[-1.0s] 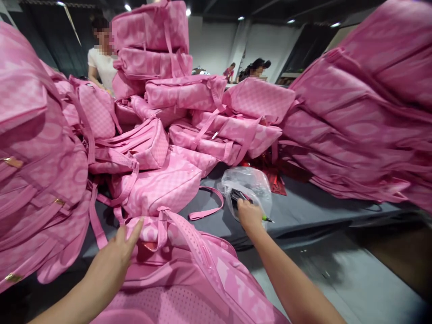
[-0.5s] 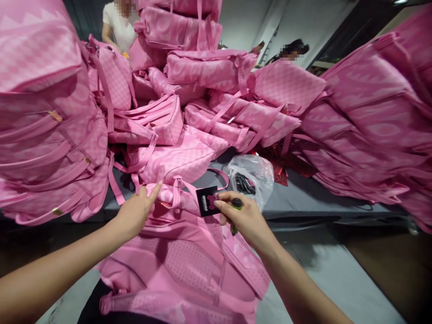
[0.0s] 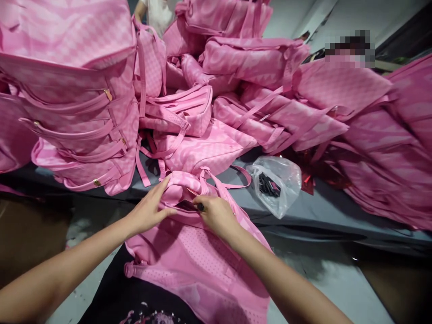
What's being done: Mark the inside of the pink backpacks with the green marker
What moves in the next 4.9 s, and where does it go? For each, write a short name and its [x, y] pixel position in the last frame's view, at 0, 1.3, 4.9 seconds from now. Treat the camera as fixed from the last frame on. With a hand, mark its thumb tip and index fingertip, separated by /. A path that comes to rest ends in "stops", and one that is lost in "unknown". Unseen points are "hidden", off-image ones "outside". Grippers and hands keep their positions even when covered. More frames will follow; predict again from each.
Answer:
pink shark-print backpack: [199, 252] [197, 246] outside
green marker: [200, 207] [193, 198] hidden
left hand: [173, 209]/[170, 176] [158, 204]/[157, 182] outside
right hand: [202, 209]/[191, 205] [163, 206]/[163, 206] outside

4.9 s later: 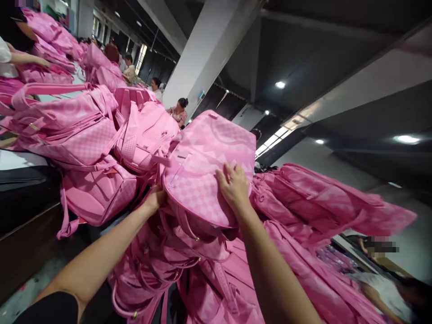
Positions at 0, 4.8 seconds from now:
pink shark-print backpack: [209, 171] [221, 194]
left hand: [178, 190]/[176, 187] [227, 233]/[217, 236]
right hand: [217, 176]/[223, 168] [268, 155]/[257, 163]

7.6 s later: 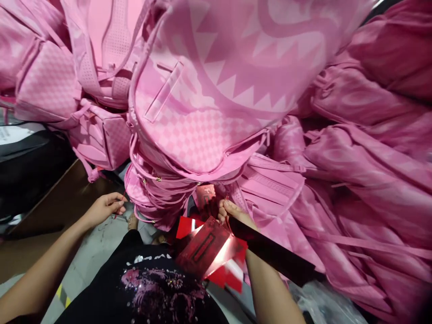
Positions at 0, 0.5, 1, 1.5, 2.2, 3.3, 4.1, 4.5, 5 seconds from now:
bunch of red and black hang tags: [216, 250] [197, 221] [196, 217] stops
left hand: [129, 201]/[126, 202] [119, 203]/[122, 203] [118, 200]/[122, 198] [119, 197]/[126, 196] [128, 204]/[130, 201] [127, 197]/[130, 199] [126, 200]/[129, 203] [126, 199]/[130, 203] [126, 203]/[128, 205]
right hand: [223, 201]/[221, 207] [211, 178]/[213, 181] unknown

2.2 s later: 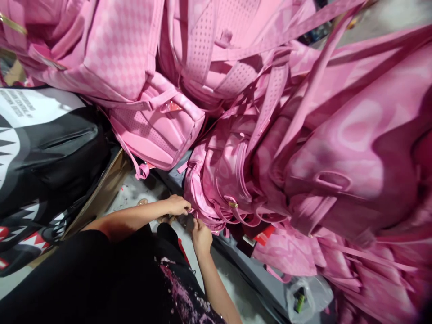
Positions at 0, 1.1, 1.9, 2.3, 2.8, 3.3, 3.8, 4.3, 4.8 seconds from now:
left hand: [190, 214]/[187, 209] [191, 209]/[192, 210] [189, 211]/[191, 214] [189, 209]/[190, 213] [188, 213]/[188, 215] [185, 215]/[187, 216] [189, 216]/[191, 216] [190, 215]/[189, 216] [191, 217]/[192, 220]

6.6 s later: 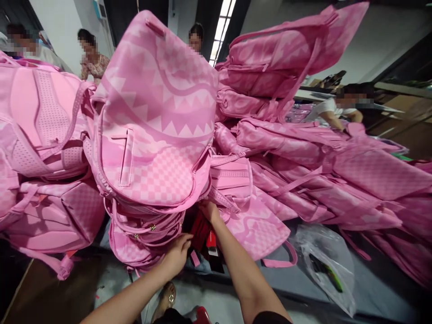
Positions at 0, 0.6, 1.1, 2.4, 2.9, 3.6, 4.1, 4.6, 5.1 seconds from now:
bunch of red and black hang tags: [205, 236] [209, 239] [206, 242] [177, 246] stops
red and black hang tag with white label: hidden hidden hidden [93, 275] hidden hidden [105, 265] [95, 266] [104, 238]
left hand: [186, 243]/[192, 238] [207, 211]/[203, 210] [205, 215]/[200, 211] [91, 249]/[100, 244] [113, 247]/[114, 245] [125, 246]/[129, 240] [123, 244]/[127, 244] [124, 247]/[130, 248] [126, 248]/[130, 251]
right hand: [198, 200]/[201, 203] [204, 205]/[205, 207] [205, 204]/[205, 208] [154, 253]/[160, 247] [134, 249]/[139, 245] [133, 247]/[137, 250] [126, 242]/[128, 244] [129, 245]/[129, 244] [128, 248]/[125, 252]

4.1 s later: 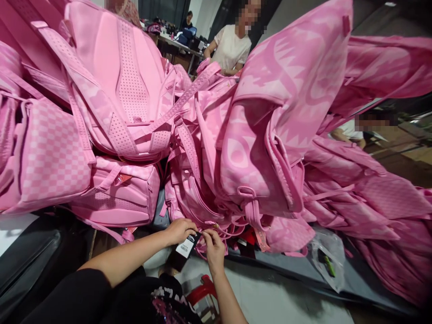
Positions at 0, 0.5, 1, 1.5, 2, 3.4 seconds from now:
red and black hang tag with white label: [184, 249] [176, 250] [174, 224] [176, 216] [175, 218] [173, 219]
right hand: [205, 232]/[202, 233] [208, 235]/[202, 233] [205, 237]/[201, 240] [202, 236]/[201, 242] [201, 234]/[201, 240] [203, 232]/[204, 232]

